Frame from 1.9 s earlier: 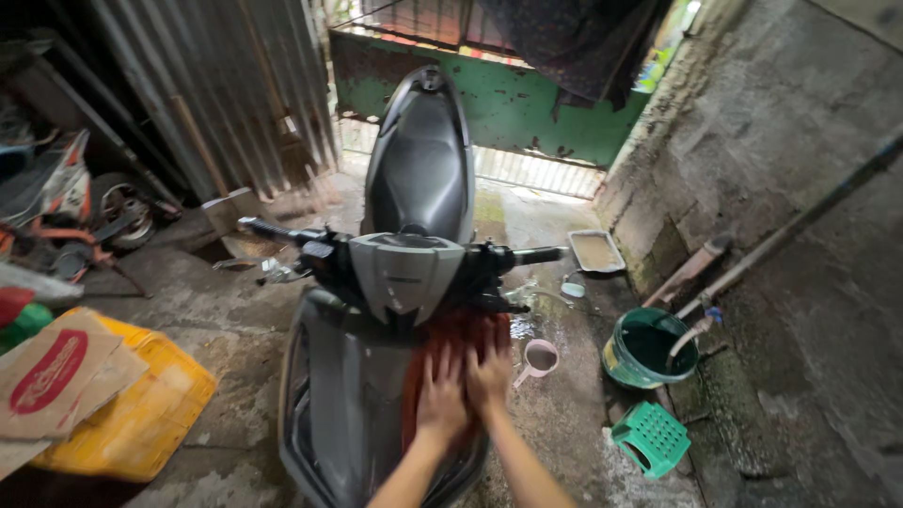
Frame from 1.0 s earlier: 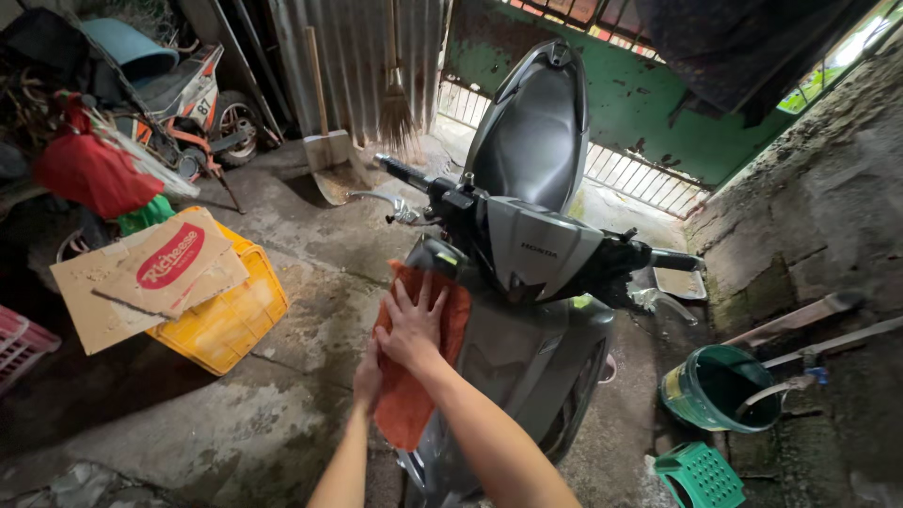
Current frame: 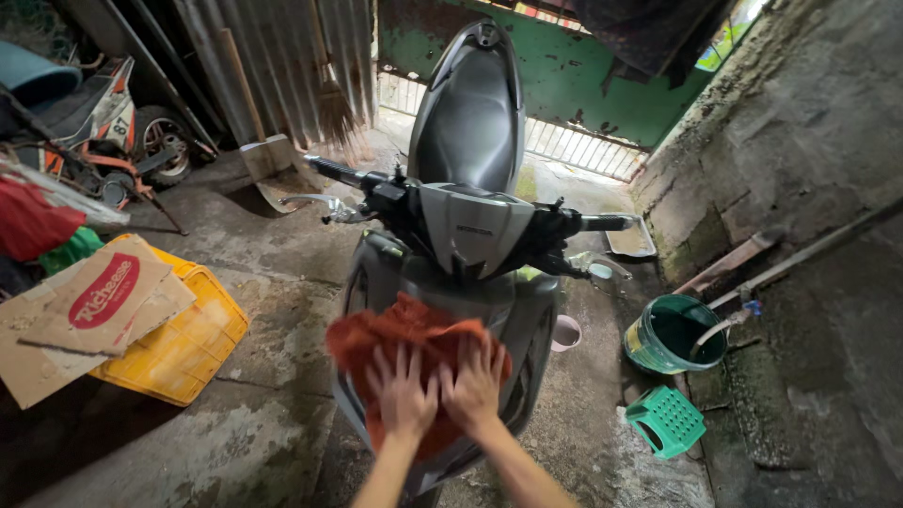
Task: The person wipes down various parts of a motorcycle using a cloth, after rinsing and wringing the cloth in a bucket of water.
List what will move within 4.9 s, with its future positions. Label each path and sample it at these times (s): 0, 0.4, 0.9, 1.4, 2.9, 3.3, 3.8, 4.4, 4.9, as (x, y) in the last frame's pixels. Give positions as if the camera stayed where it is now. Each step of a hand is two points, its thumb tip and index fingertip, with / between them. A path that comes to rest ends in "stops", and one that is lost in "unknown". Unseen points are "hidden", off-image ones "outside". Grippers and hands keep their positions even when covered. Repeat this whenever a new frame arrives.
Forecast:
orange cloth: (416, 360) (459, 343) (546, 297) (532, 217) (472, 191) (498, 204) (479, 205) (471, 185) (460, 198)
left hand: (437, 374)/(416, 342) (476, 345)/(460, 317) (537, 313)/(528, 292) (468, 366)/(460, 351) (494, 172)/(467, 156) (520, 160)/(475, 138) (476, 176)/(457, 171) (492, 199)/(441, 182) (462, 207)/(424, 191)
right hand: (442, 363)/(470, 328) (490, 326)/(504, 306) (561, 261)/(562, 252) (497, 213)/(512, 179) (444, 200)/(430, 185) (443, 201)/(432, 193) (437, 192)/(434, 187) (419, 189)/(410, 156) (416, 200)/(400, 163)

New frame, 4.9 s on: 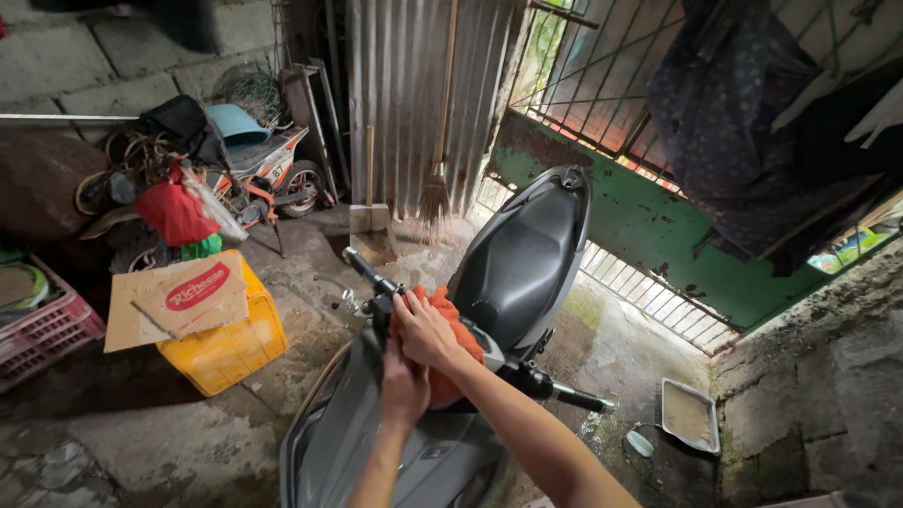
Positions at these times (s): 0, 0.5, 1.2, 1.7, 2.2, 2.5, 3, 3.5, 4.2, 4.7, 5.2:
orange cloth: (437, 343) (372, 299) (388, 305) (523, 374) (524, 386) (536, 402) (575, 427) (671, 436) (556, 418) (581, 444) (582, 477)
left hand: (431, 354)/(406, 327) (393, 313)/(359, 292) (421, 341)/(390, 309) (520, 386)/(520, 359) (529, 392)/(514, 357) (516, 424)/(519, 407) (538, 458)/(537, 440) outside (504, 415)/(523, 406) (503, 420)/(518, 412) (497, 409)/(504, 400)
right hand: (399, 330)/(400, 294) (354, 295)/(370, 269) (402, 316)/(398, 296) (520, 372)/(535, 355) (535, 377)/(531, 380) (539, 426)/(539, 406) (593, 408)/(603, 390) (634, 420)/(633, 394) (548, 441)/(559, 411) (552, 430)/(555, 416) (587, 433)/(576, 444)

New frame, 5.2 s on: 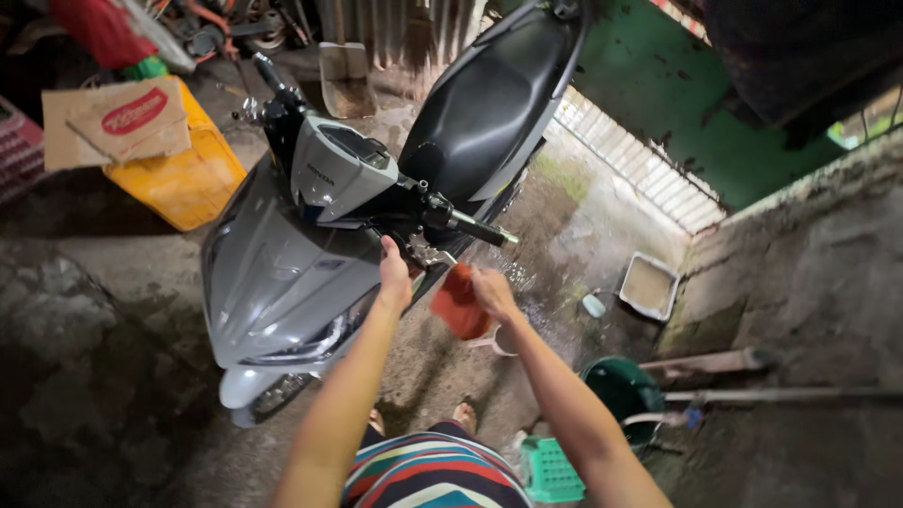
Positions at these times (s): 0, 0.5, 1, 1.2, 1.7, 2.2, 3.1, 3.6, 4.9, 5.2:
orange cloth: (461, 302) (449, 290) (416, 260) (436, 279) (435, 282) (450, 252) (460, 178) (467, 181) (463, 295) (444, 261)
left hand: (385, 236)/(400, 233) (378, 239)/(401, 245) (385, 247)/(397, 247) (384, 240)/(395, 252) (386, 251)/(391, 252) (430, 256)/(431, 249) (416, 188)/(417, 184) (427, 191)/(429, 167) (418, 236)/(405, 238) (407, 177)/(421, 184)
right hand: (470, 264)/(464, 276) (442, 276)/(437, 261) (392, 257)/(389, 239) (424, 263)/(426, 259) (424, 275)/(431, 266) (450, 254)/(450, 236) (503, 114)/(492, 114) (487, 179)/(482, 178) (479, 223)/(478, 223) (503, 156)/(502, 174)

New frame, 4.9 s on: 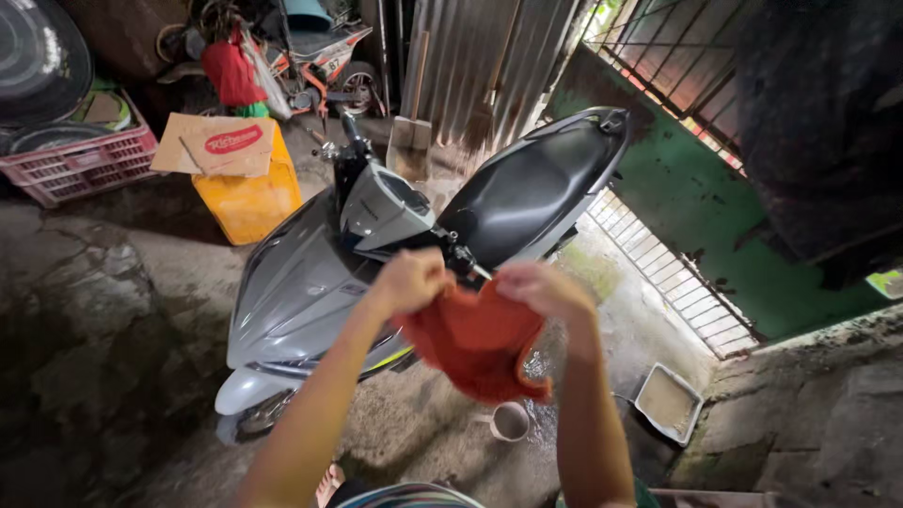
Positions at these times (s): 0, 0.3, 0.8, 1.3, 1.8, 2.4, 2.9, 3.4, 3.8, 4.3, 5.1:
orange cloth: (476, 339) (466, 303) (487, 295) (448, 312) (453, 301) (475, 313) (464, 279) (467, 282) (487, 298) (501, 300) (395, 221)
left hand: (448, 274)/(436, 274) (452, 219)/(463, 228) (446, 305)/(454, 303) (425, 310)/(432, 317) (446, 312)/(440, 315) (457, 298)/(450, 298) (435, 292)/(419, 299) (435, 289)/(419, 291) (439, 287)/(423, 292) (435, 291)/(421, 301) (434, 300)/(423, 318)
right hand: (505, 277)/(504, 277) (539, 223)/(535, 240) (468, 279)/(467, 262) (429, 328)/(436, 302) (445, 312)/(456, 287) (468, 312)/(469, 303) (448, 249)/(455, 241) (461, 251)/(469, 255) (494, 287)/(512, 277) (526, 267)/(525, 270) (383, 166)/(380, 165)

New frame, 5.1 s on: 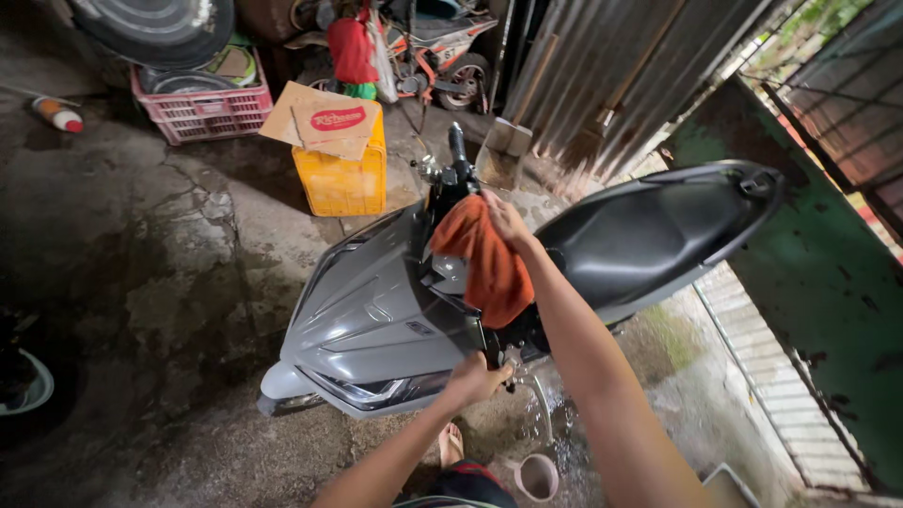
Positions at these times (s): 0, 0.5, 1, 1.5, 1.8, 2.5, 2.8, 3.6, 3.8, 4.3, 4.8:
orange cloth: (484, 257) (489, 264) (469, 197) (447, 193) (460, 181) (474, 170) (470, 158) (495, 150) (535, 186) (512, 216) (495, 196)
left hand: (513, 369)/(494, 382) (526, 375)/(501, 389) (520, 368)/(488, 384) (514, 359)/(489, 365) (474, 301)/(462, 299) (475, 140)/(461, 129) (472, 153)/(458, 143) (489, 153)/(489, 154) (528, 183)/(527, 182) (526, 216)/(528, 216) (526, 223)/(528, 223)
right hand: (487, 196)/(483, 191) (478, 255)/(502, 215) (431, 170)/(440, 145) (420, 185)/(420, 160) (473, 155)/(463, 144) (462, 114)/(460, 125) (455, 132)/(463, 110) (501, 150)/(491, 152) (522, 168)/(507, 168) (497, 198)/(498, 205) (490, 171)/(479, 179)

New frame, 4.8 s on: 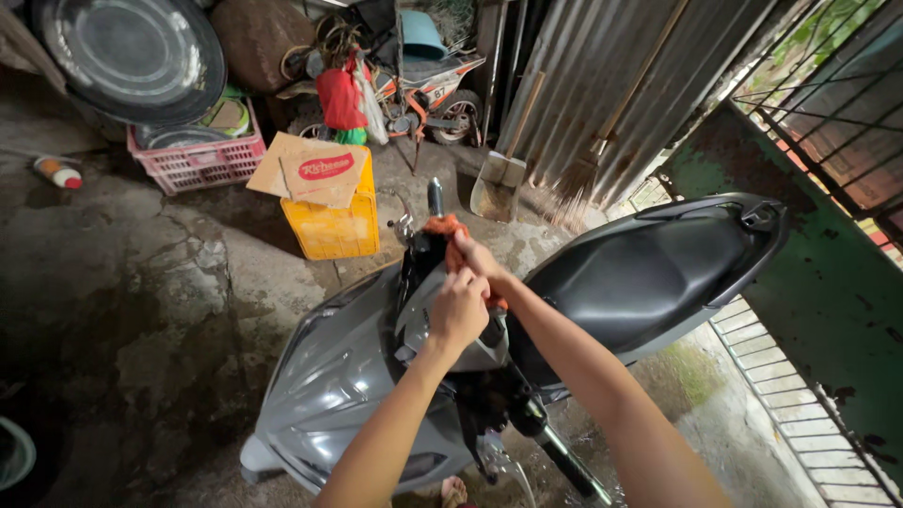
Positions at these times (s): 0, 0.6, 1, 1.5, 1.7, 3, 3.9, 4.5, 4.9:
orange cloth: (460, 254) (473, 297) (435, 295) (420, 290) (424, 291) (415, 324) (431, 308) (423, 318) (370, 334)
left hand: (480, 296)/(483, 297) (484, 373)/(485, 372) (453, 289)/(434, 281) (463, 270)/(419, 259) (464, 274)/(418, 252) (429, 333)/(435, 313) (454, 320)/(449, 285) (451, 336)/(441, 302) (392, 350)/(383, 329)
right hand: (452, 229)/(443, 236) (461, 327)/(455, 286) (419, 287)/(403, 254) (435, 320)/(442, 285) (440, 327)/(443, 287) (423, 353)/(438, 312) (457, 326)/(476, 294) (447, 347)/(460, 333) (370, 393)/(388, 368)

